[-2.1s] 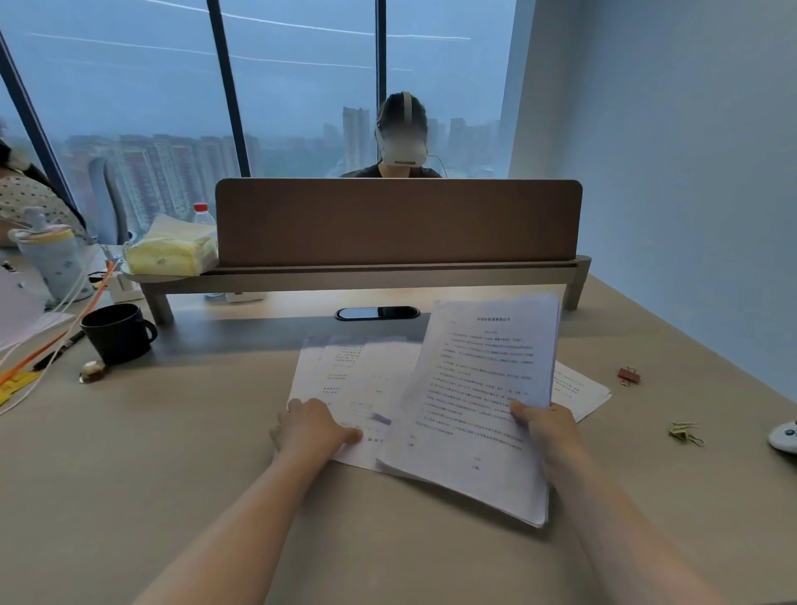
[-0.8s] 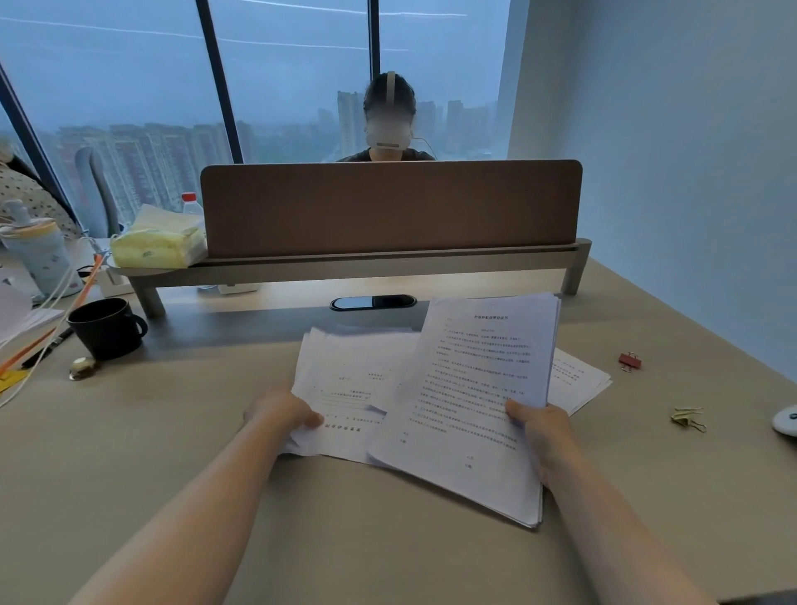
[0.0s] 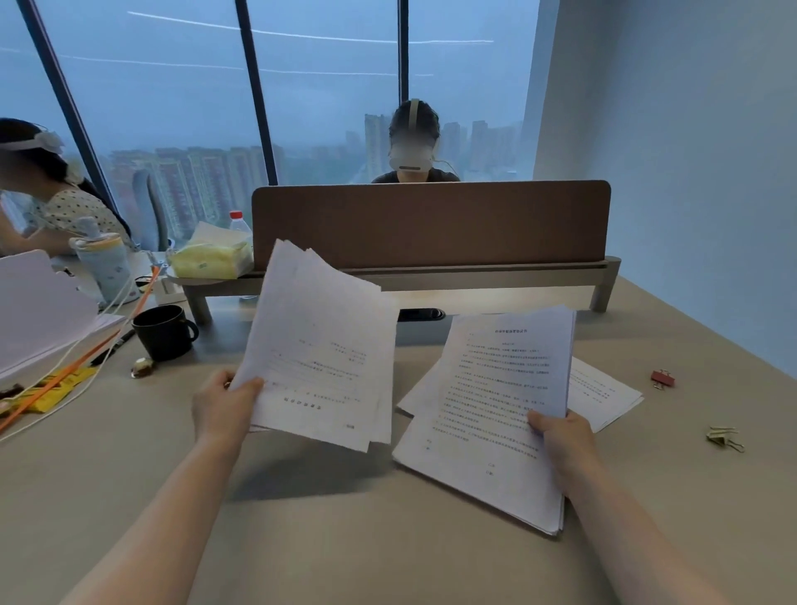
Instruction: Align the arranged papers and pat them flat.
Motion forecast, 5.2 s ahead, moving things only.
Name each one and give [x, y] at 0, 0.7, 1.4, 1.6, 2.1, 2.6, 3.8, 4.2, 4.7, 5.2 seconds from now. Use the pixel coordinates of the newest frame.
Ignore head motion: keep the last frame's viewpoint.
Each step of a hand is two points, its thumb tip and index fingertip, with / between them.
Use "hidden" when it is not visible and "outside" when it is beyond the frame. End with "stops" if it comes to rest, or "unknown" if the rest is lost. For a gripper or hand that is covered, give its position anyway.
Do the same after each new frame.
thick stack of printed papers: [493, 409] [413, 433] [407, 441] [406, 424] [370, 364] [368, 366] [376, 394] [348, 421] stops
sparsely printed loose sheets: [324, 349] [400, 411] hidden hidden hidden hidden hidden hidden hidden hidden
densely printed loose sheets: [595, 394] [595, 394] [595, 394] [595, 394] [595, 394] [595, 394] [595, 394] [526, 389] [534, 390] [533, 395]
left hand: [258, 379]/[254, 381] [339, 431]/[333, 420] [353, 464]/[348, 439] [353, 444]/[348, 436] [337, 362]/[323, 353] [327, 359]/[297, 340] [350, 429]/[346, 409] [319, 427]/[313, 415] [313, 430]/[308, 422] [319, 434]/[315, 425]
right hand: [528, 418]/[527, 411] [462, 393]/[461, 400] [457, 419]/[453, 400] [454, 408]/[452, 394] [428, 368]/[423, 355] [404, 358]/[405, 352] [431, 341]/[418, 363] [462, 441]/[464, 410] [479, 406]/[480, 407] [479, 436]/[488, 433]

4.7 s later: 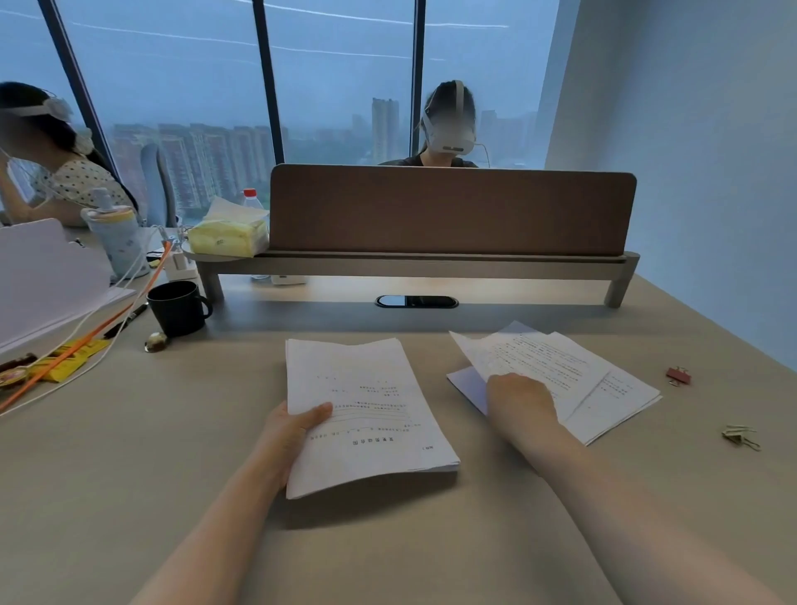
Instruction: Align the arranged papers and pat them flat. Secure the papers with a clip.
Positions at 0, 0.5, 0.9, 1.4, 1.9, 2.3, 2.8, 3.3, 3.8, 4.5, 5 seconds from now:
thick stack of printed papers: [364, 409] [366, 409] [368, 409] [373, 411] [371, 418] [362, 422] [368, 410] [359, 346] [385, 342] [387, 361] [388, 361]
densely printed loose sheets: [554, 380] [553, 386] [553, 381] [460, 349] [363, 392] [355, 405] hidden hidden hidden hidden hidden
left hand: [333, 411]/[327, 403] [337, 414]/[333, 406] [337, 415]/[333, 407] [334, 417]/[333, 416] [306, 381]/[335, 406] [337, 414]/[337, 413] [332, 422]/[328, 405] [357, 391]/[346, 370] [285, 352]/[273, 331] [316, 357]/[303, 340] [280, 266]/[290, 298]
right hand: [498, 394]/[498, 396] [497, 424]/[506, 421] [511, 415]/[508, 407] [460, 381]/[440, 352] [409, 438]/[372, 421] [375, 462]/[360, 450] [417, 404]/[425, 378] [430, 384]/[435, 370] [476, 349]/[471, 344] [462, 358]/[463, 353] [474, 329]/[493, 290]

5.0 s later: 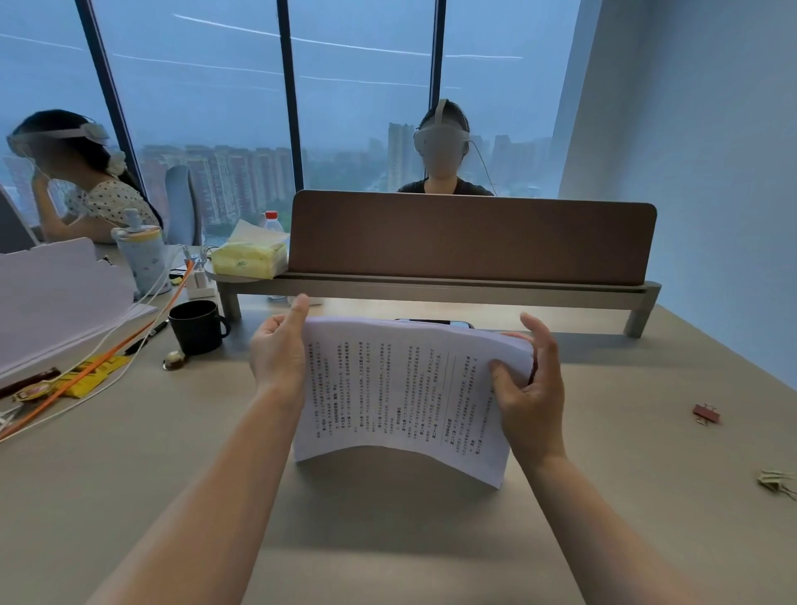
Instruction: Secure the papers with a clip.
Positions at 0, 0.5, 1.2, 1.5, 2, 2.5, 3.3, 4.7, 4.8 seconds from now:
thick stack of printed papers: [405, 392] [406, 395] [404, 376] [405, 391] [407, 395] [405, 396] [424, 362] [418, 373] [419, 376]
left hand: [301, 293]/[310, 324] [300, 322]/[310, 336] [327, 348]/[321, 336] [343, 383]/[330, 368] [353, 423]/[336, 404] [344, 424]/[335, 409] [364, 317]/[369, 311] [385, 317]/[382, 324] [381, 317]/[377, 323]
right hand: [493, 361]/[513, 323] [501, 358]/[492, 346] [493, 366]/[487, 378] [474, 390]/[472, 394] [473, 412]/[473, 405] [474, 415]/[471, 406] [453, 312]/[456, 296] [465, 341]/[482, 322] [474, 327]/[507, 288]

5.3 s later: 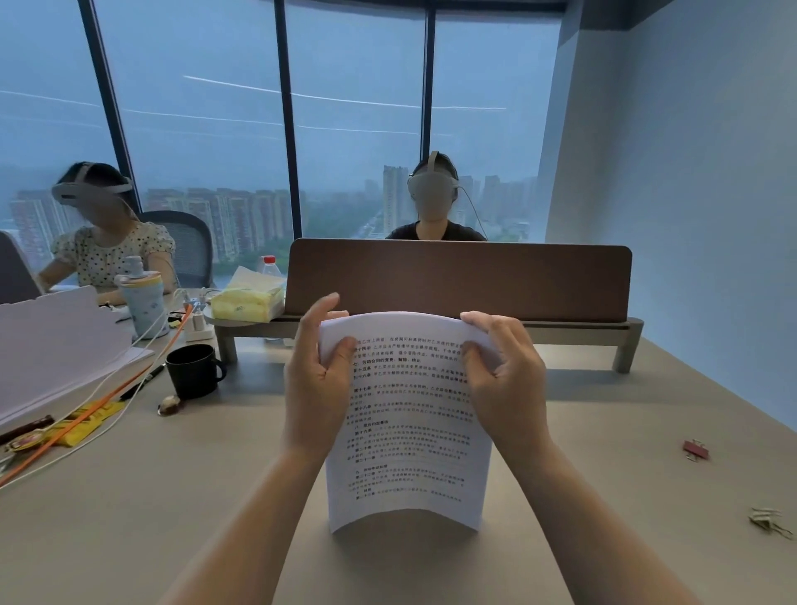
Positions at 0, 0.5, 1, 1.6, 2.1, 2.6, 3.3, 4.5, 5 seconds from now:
thick stack of printed papers: [407, 418] [407, 418] [410, 419] [414, 407] [409, 404] [412, 398] [409, 409] [525, 473] [549, 516]
left hand: [348, 336]/[339, 301] [351, 340]/[331, 305] [383, 353]/[375, 349] [377, 334]/[375, 326] [380, 342]/[377, 348] [378, 366]/[375, 369] [384, 419]/[379, 415] [478, 452]/[478, 451] [479, 438]/[489, 440]
right hand: [469, 340]/[464, 316] [472, 344]/[466, 308] [465, 349]/[460, 351] [465, 329]/[461, 329] [453, 348]/[446, 351] [451, 369]/[448, 378] [445, 408]/[438, 406] [574, 462]/[556, 462] [594, 503]/[579, 506]

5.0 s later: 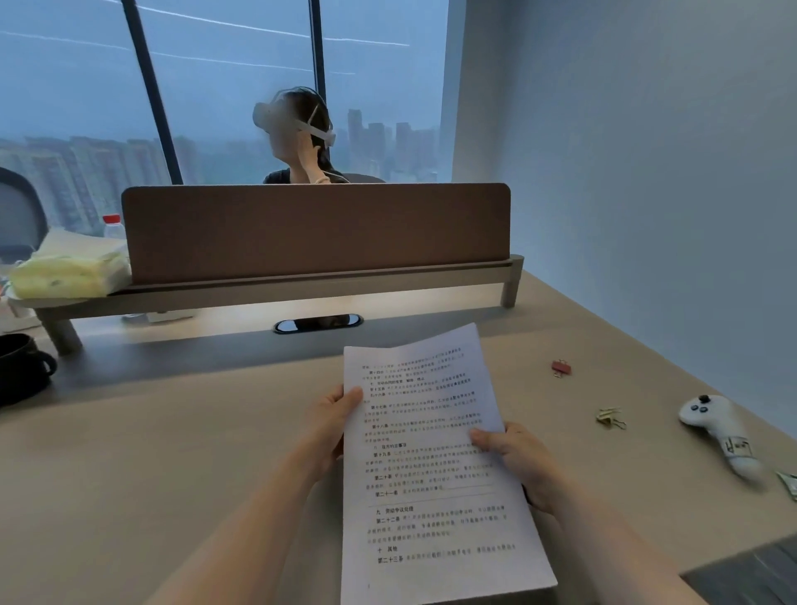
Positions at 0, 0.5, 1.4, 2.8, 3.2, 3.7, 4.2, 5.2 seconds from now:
thick stack of printed papers: [430, 455] [432, 465] [431, 466] [428, 477] [424, 479] [422, 474] [422, 475] [428, 487]
red binder clip: [562, 367] [562, 367] [550, 365] [430, 366] [390, 356] [384, 355] [376, 364] [380, 379]
left hand: [360, 393]/[373, 393] [368, 400]/[379, 401] [368, 401]/[380, 402] [368, 408]/[380, 411] [368, 409]/[380, 411] [369, 409]/[379, 407] [368, 408]/[377, 409] [382, 407]/[386, 406]
right hand: [469, 435]/[457, 440] [489, 421]/[477, 429] [563, 365]/[563, 370] [431, 353]/[429, 367] [393, 346]/[389, 360] [381, 341]/[378, 350] [372, 348]/[371, 356] [508, 369]/[503, 384]

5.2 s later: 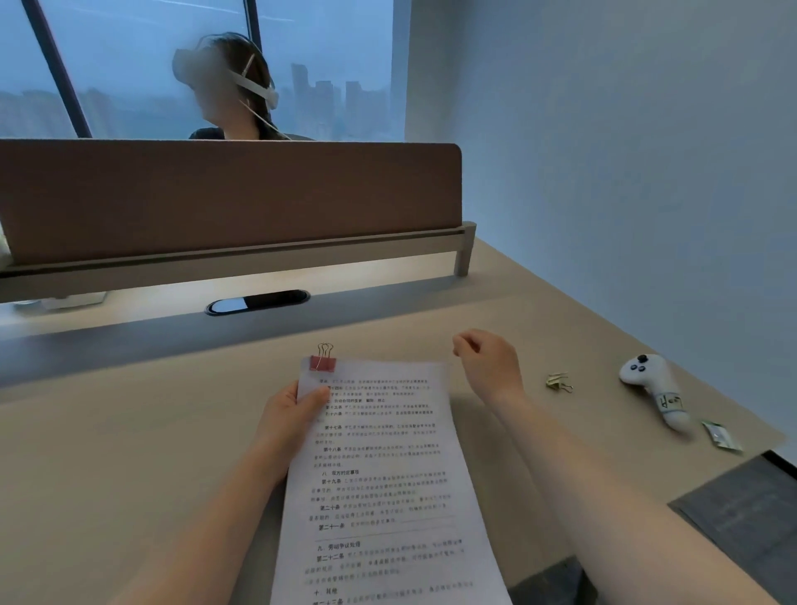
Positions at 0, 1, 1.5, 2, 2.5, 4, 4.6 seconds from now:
thick stack of printed papers: [380, 472] [439, 487] [435, 485] [385, 488] [378, 491] [373, 489] [318, 476]
red binder clip: [323, 363] [382, 370] [374, 370] [324, 374] [317, 375] [299, 373] [218, 367]
yellow binder clip: [555, 382] [553, 383] [516, 362] [439, 360] [410, 353] [406, 363] [326, 343]
left hand: [328, 391]/[333, 390] [387, 401]/[392, 399] [380, 402]/[384, 399] [331, 405]/[337, 403] [324, 407]/[329, 404] [312, 406]/[315, 398] [234, 396]/[240, 396]
right hand: [460, 342]/[456, 358] [567, 367]/[556, 389] [522, 345]/[523, 356] [439, 366]/[439, 346] [411, 360]/[415, 343] [400, 352]/[404, 349] [374, 405]/[361, 415]

